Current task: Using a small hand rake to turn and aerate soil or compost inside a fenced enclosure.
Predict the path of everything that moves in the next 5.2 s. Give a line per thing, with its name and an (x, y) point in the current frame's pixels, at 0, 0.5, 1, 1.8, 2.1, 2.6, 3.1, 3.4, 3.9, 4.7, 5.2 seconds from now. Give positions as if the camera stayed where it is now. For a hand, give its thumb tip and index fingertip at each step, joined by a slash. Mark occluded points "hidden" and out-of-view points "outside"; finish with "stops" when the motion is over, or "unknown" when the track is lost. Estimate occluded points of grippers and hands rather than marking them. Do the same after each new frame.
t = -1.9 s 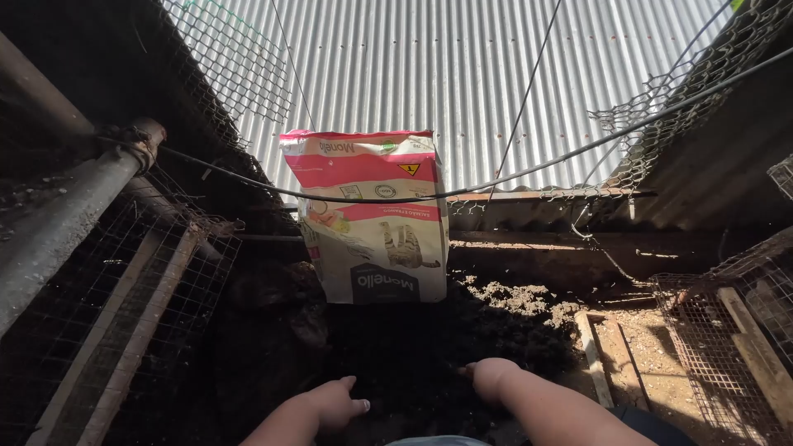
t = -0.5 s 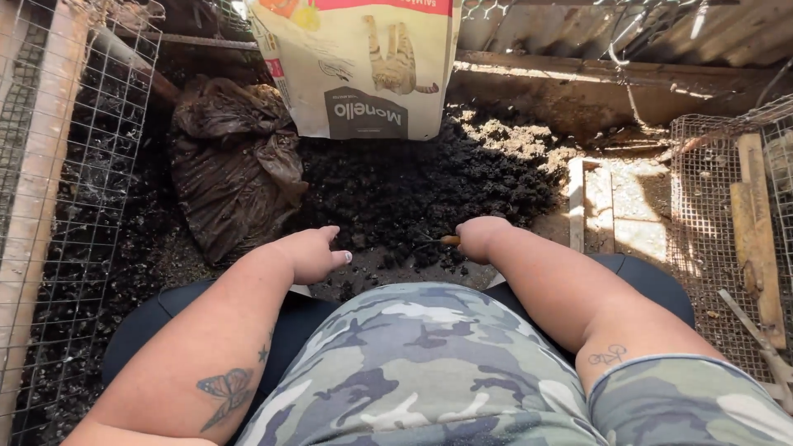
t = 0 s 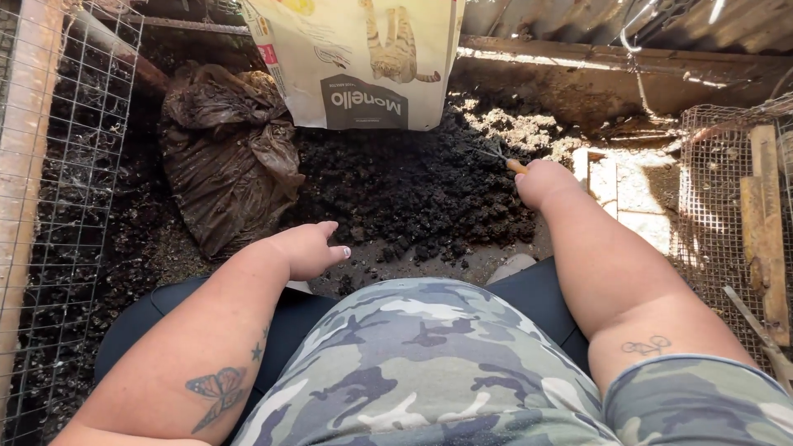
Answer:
small hand rake with wooden handle: (508, 161) (451, 223) (484, 173) (483, 192) (490, 160) (477, 211) (475, 206) (470, 219) (462, 219) hidden hidden
right hand: (518, 174)/(528, 176) (466, 227)/(470, 226) (484, 191)/(497, 194) (522, 202)/(481, 190) (508, 182)/(508, 185) (516, 212)/(474, 212) (476, 207)/(486, 206) (485, 227)/(480, 219) (486, 234)/(469, 220) (481, 235)/(474, 226) (494, 242)/(478, 229)

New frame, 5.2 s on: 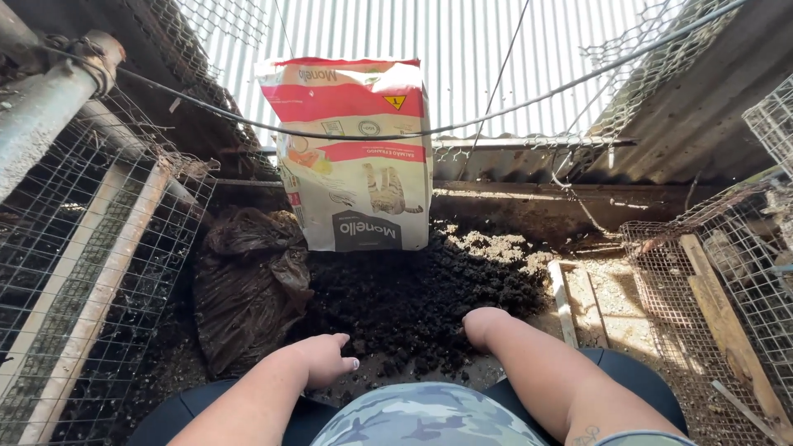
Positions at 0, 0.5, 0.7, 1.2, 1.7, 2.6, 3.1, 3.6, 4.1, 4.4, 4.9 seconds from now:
small hand rake with wooden handle: hidden hidden hidden (457, 328) (462, 347) (456, 353) (433, 332) (449, 331) (454, 335) (466, 356) (424, 330)
left hand: (355, 361)/(344, 336) (368, 343)/(358, 322) (372, 331)/(364, 318) (374, 350)/(370, 337) (367, 372)/(364, 335) (332, 370)/(327, 325) (311, 355)/(300, 324) (330, 334)/(324, 316) (348, 315)/(341, 302) (354, 329)/(344, 313) (332, 353)/(322, 334)
right hand: (484, 348)/(469, 337) (459, 329)/(469, 336) (468, 335)/(476, 344) (476, 352)/(459, 331) (475, 369)/(462, 354) (464, 375)/(467, 353) (442, 349)/(446, 330) (457, 345)/(464, 332) (469, 353)/(472, 342) (485, 376)/(492, 371) (438, 342)/(445, 332)

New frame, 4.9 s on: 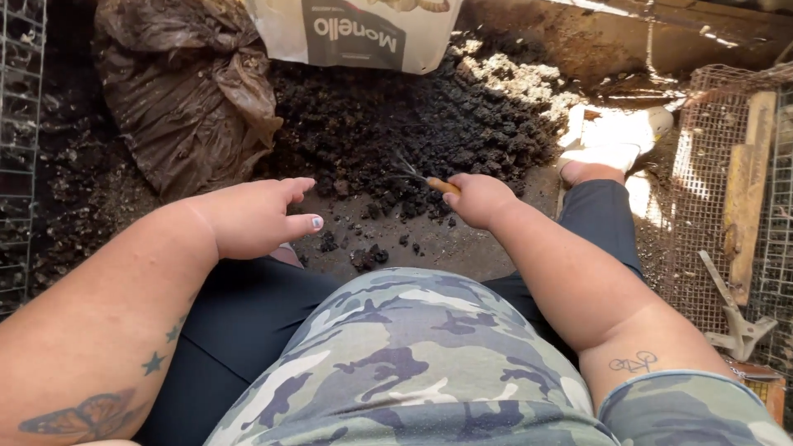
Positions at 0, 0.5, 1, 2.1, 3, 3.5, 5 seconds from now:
small hand rake with wooden handle: (426, 181) (342, 179) (427, 159) (475, 148) (479, 137) (404, 179) (408, 220)
left hand: (322, 218)/(304, 186) (256, 209)/(246, 189) (287, 204)/(275, 183) (299, 220)/(292, 175) (307, 212)/(294, 179) (297, 211)/(284, 183) (319, 206)/(302, 166)
right hand: (444, 197)/(450, 184) (359, 184)/(364, 180) (443, 166)/(451, 156) (495, 160)/(503, 149) (489, 159)/(499, 144) (423, 192)/(426, 181) (424, 233)/(424, 224)

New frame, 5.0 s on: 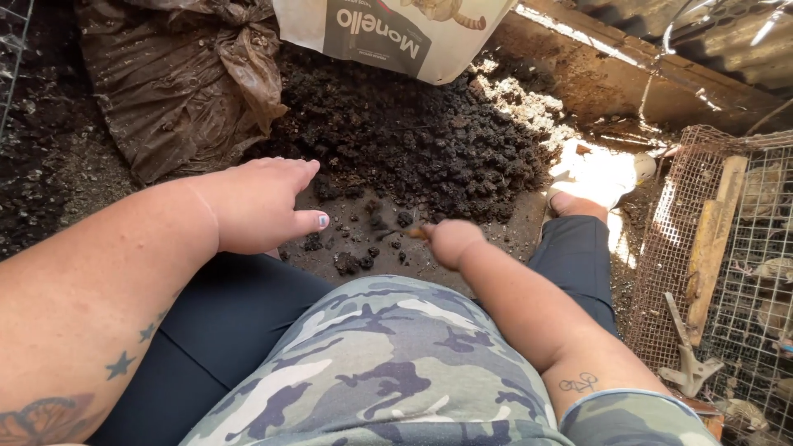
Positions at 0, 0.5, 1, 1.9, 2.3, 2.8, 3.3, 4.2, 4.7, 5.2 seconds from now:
small hand rake with wooden handle: (406, 230) (372, 180) (443, 172) (479, 201) (444, 241) (483, 193) (519, 156) (458, 195) (475, 141) (416, 176)
left hand: (331, 212)/(313, 164) (317, 216)/(304, 172) (303, 210)/(288, 173) (313, 212)/(296, 174) (326, 212)/(310, 175) (323, 211)/(308, 174) (323, 216)/(309, 177) (320, 220)/(305, 180) (309, 218)/(295, 179) (317, 234)/(303, 193)
right hand: (422, 247)/(421, 236) (391, 199)/(395, 186) (457, 187)/(465, 175) (497, 213)/(499, 203) (462, 254)/(461, 242) (503, 203)/(501, 192) (532, 182)/(539, 168) (467, 213)/(462, 226) (482, 161)/(479, 176) (424, 203)/(428, 210)

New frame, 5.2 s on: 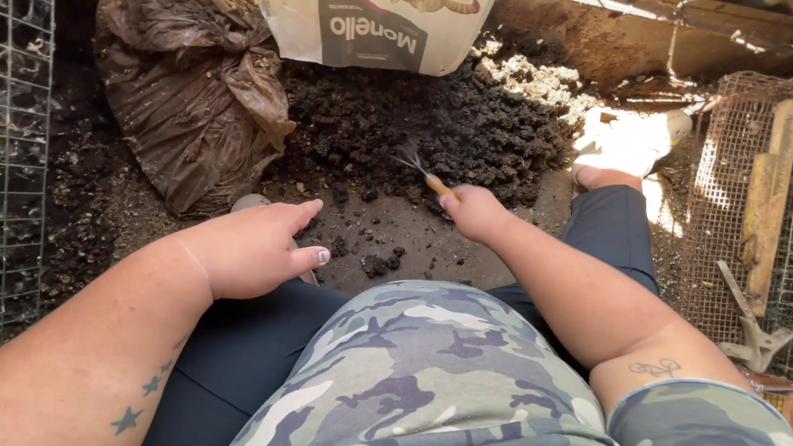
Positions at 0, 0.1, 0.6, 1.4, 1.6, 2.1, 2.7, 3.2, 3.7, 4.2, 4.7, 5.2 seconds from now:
small hand rake with wooden handle: (428, 176) (396, 155) (414, 187) (437, 178) (445, 177) (401, 145) (398, 171) (408, 210) (440, 187) (436, 193) (449, 177) (447, 180)
left hand: (330, 249)/(315, 209) (324, 249)/(309, 209) (307, 243)/(297, 207) (315, 240)/(300, 206) (325, 247)/(309, 211) (310, 243)/(297, 211) (304, 235)/(293, 202) (309, 236)/(292, 202) (327, 232)/(307, 200) (322, 235)/(302, 200) (318, 240)/(302, 204) (318, 240)/(299, 206)
right hand: (439, 202)/(445, 207) (417, 179)/(420, 183) (429, 202)/(434, 203) (448, 198)/(453, 201) (466, 193)/(462, 205) (432, 182)/(427, 183) (422, 196)/(412, 194) (421, 236)/(425, 213) (452, 222)/(457, 209) (452, 223)/(458, 224) (460, 220)/(465, 218) (452, 216)/(460, 214)

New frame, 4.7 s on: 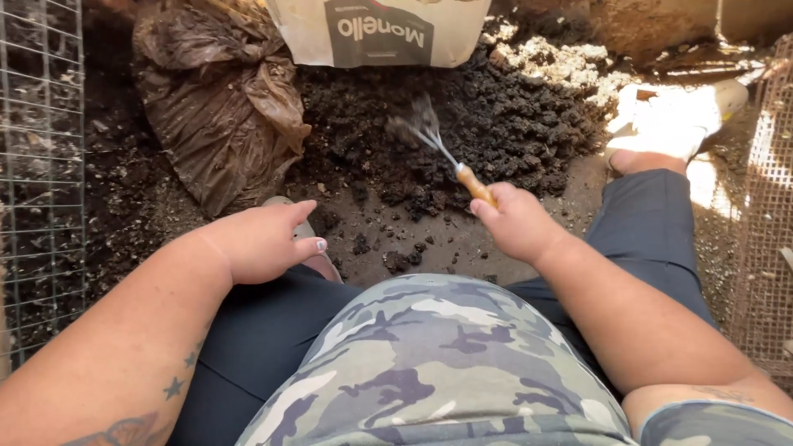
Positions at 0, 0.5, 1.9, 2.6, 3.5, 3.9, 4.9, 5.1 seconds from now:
small hand rake with wooden handle: (458, 167) (462, 169) (436, 174) (439, 214) (484, 218) (451, 230) (437, 236) (442, 192)
right hand: (471, 211)/(478, 208) (467, 207)/(478, 204) (443, 194)/(448, 185) (466, 243)/(457, 228) (499, 225)/(503, 224) (469, 244)/(472, 237) (451, 240)/(465, 242) (465, 207)/(470, 203)

